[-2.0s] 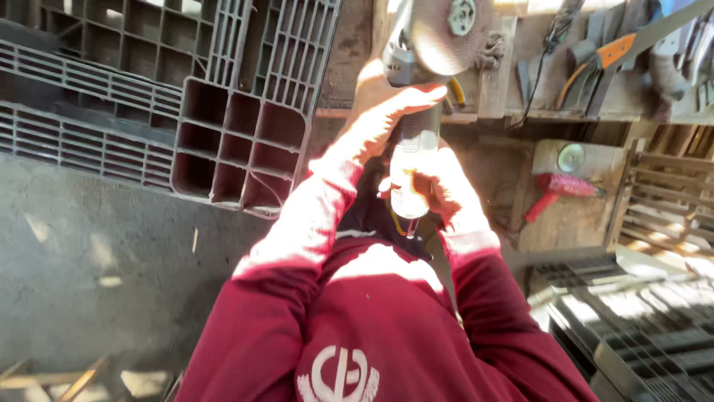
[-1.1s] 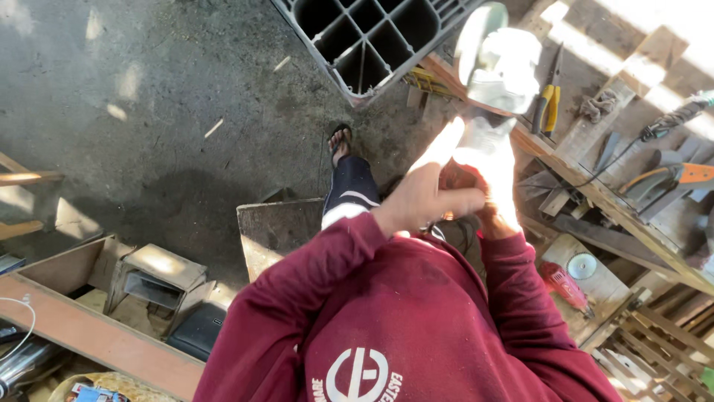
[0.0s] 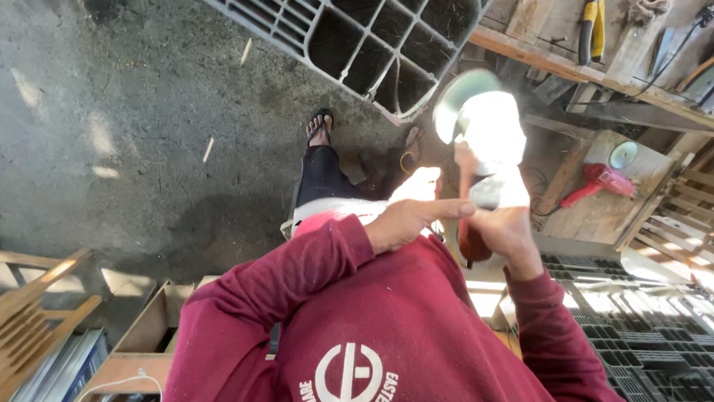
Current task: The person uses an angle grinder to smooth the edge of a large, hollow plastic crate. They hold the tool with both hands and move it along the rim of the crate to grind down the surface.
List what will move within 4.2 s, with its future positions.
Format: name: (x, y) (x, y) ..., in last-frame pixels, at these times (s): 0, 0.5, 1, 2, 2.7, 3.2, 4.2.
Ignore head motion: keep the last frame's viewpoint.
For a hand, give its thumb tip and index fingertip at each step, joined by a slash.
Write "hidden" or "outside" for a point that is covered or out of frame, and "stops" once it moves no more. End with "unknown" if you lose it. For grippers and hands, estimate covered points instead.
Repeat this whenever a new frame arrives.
angle grinder: (491, 162) (428, 171) (439, 166) (412, 175) (409, 171) (416, 176) (428, 171)
left hand: (465, 206)/(479, 204) (460, 206)/(458, 191) (463, 205)/(468, 208) (436, 211)/(441, 202) (431, 210)/(436, 190) (439, 214)/(450, 218) (457, 216)/(464, 204)
right hand: (464, 202)/(480, 173) (427, 232)/(429, 217) (444, 225)/(451, 230) (401, 233)/(404, 216) (402, 231)/(408, 220) (406, 236)/(408, 217) (434, 234)/(442, 232)

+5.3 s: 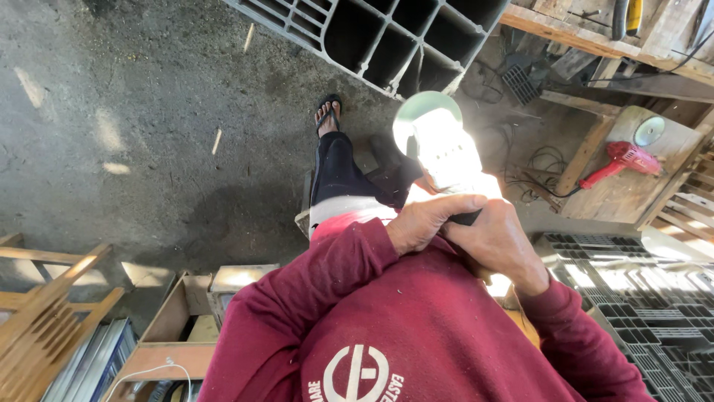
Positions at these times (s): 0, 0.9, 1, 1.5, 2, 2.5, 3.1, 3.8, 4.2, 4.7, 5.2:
angle grinder: (448, 159) (474, 152) (492, 145) (492, 147) (468, 155) (452, 161) (476, 167) (476, 184) (449, 165) (442, 173) (438, 168)
left hand: (477, 198)/(486, 198) (505, 198)/(511, 194) (519, 192)/(523, 190) (529, 194)/(532, 175) (503, 195)/(507, 189) (486, 200)/(491, 194) (506, 213)/(498, 214) (479, 233)/(478, 184) (453, 220)/(454, 178) stops
right hand: (446, 222)/(448, 208) (478, 219)/(486, 216) (493, 210)/(496, 206) (499, 216)/(512, 223) (472, 225)/(473, 210) (461, 229)/(464, 217) (480, 232)/(486, 236) (478, 191)/(465, 177) (459, 166)/(444, 145) (431, 184)/(440, 157) (414, 185)/(438, 160)

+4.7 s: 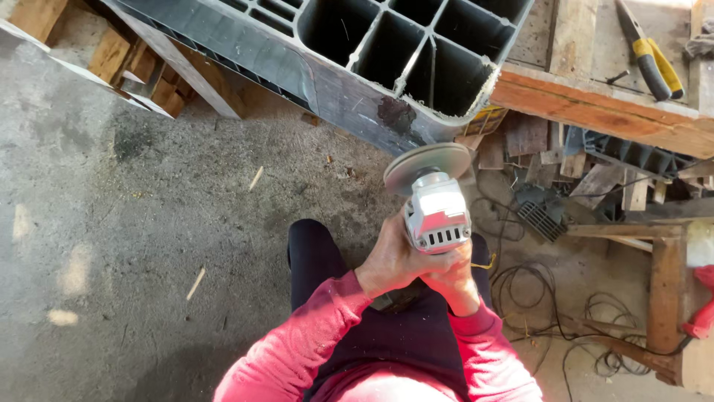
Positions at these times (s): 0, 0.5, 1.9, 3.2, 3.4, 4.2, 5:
angle grinder: (436, 212) (430, 206) (449, 193) (474, 165) (478, 164) (487, 139) (475, 158)
left hand: (454, 259)/(447, 207) (453, 254)/(450, 205) (481, 226)/(441, 191) (508, 208)/(455, 178) (521, 203)/(467, 169) (538, 186)/(491, 160) (514, 204)/(461, 159)
right hand: (427, 241)/(434, 211) (407, 248)/(431, 212) (421, 232)/(429, 192) (465, 179)/(455, 147) (471, 177)/(459, 147) (468, 181)/(467, 145) (450, 210)/(457, 171)

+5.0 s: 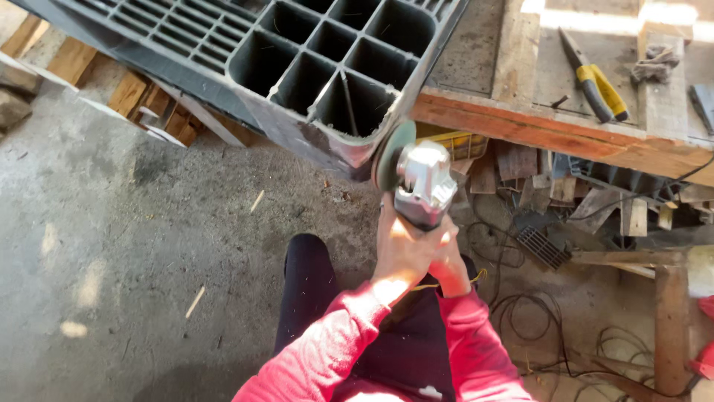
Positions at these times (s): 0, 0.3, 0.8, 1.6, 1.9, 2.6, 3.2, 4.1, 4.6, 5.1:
angle grinder: (422, 184) (412, 219) (389, 223) (386, 224) (379, 217) (367, 220) (372, 220) (402, 227) (399, 224) (416, 220)
left hand: (454, 227)/(405, 185) (436, 266)/(405, 216) (408, 269)/(399, 224) (398, 275)/(404, 224) (392, 273)/(399, 229) (382, 275)/(393, 216) (384, 275)/(395, 216) (412, 262)/(406, 215) (416, 258)/(406, 215) (431, 258)/(413, 209)
right hand: (404, 233)/(413, 197) (392, 264)/(408, 225) (372, 267)/(396, 228) (371, 263)/(400, 233) (367, 263)/(397, 230) (360, 257)/(393, 218) (364, 255)/(399, 218) (387, 266)/(413, 223) (385, 265)/(408, 218) (404, 263)/(425, 209)

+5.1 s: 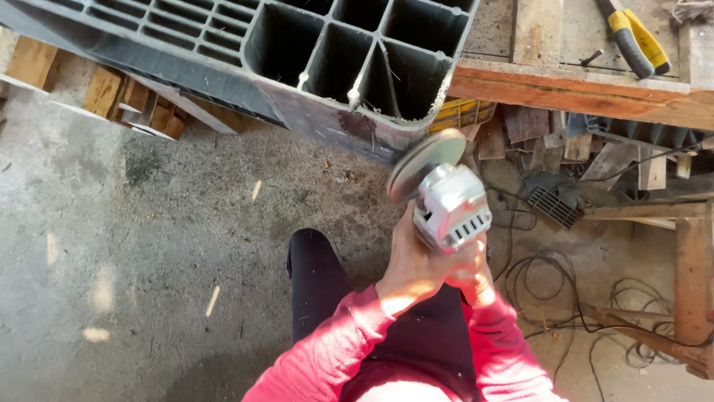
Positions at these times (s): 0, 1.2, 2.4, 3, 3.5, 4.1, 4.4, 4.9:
angle grinder: (448, 204) (460, 176) (362, 193) (371, 193) (370, 182) (372, 199) (367, 206) (363, 189)
left hand: (474, 247)/(447, 194) (491, 226)/(450, 186) (396, 254)/(400, 190) (398, 254)/(400, 195) (392, 238)/(391, 190) (394, 262)/(404, 200) (388, 263)/(395, 207) (393, 244)/(391, 189)
right hand: (438, 251)/(452, 190) (445, 227)/(455, 187) (370, 241)/(402, 190) (366, 238)/(403, 186) (361, 227)/(391, 185) (367, 246)/(406, 202) (366, 259)/(401, 211) (360, 233)/(397, 179)

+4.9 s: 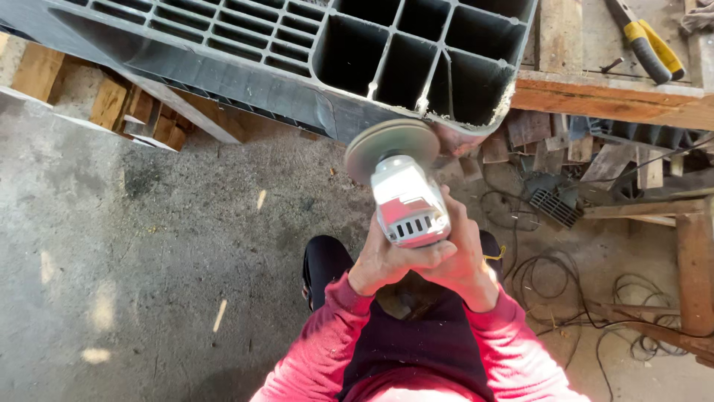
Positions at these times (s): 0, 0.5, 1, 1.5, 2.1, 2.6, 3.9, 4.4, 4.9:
angle grinder: (406, 199) (402, 199) (444, 226) (441, 224) (438, 226) (463, 220) (490, 200) (463, 218) (448, 222)
left hand: (446, 252)/(437, 198) (445, 245)/(430, 195) (474, 283)/(469, 225) (471, 281)/(469, 220) (473, 282)/(466, 221) (496, 271)/(490, 228) (520, 249)/(486, 208) (499, 272)/(487, 222) (486, 273)/(475, 225)
right hand: (400, 243)/(439, 188) (403, 236)/(436, 185) (427, 264)/(463, 225) (426, 262)/(468, 223) (425, 265)/(465, 223) (445, 254)/(477, 223) (473, 237)/(476, 202) (447, 264)/(477, 231) (435, 263)/(463, 224)

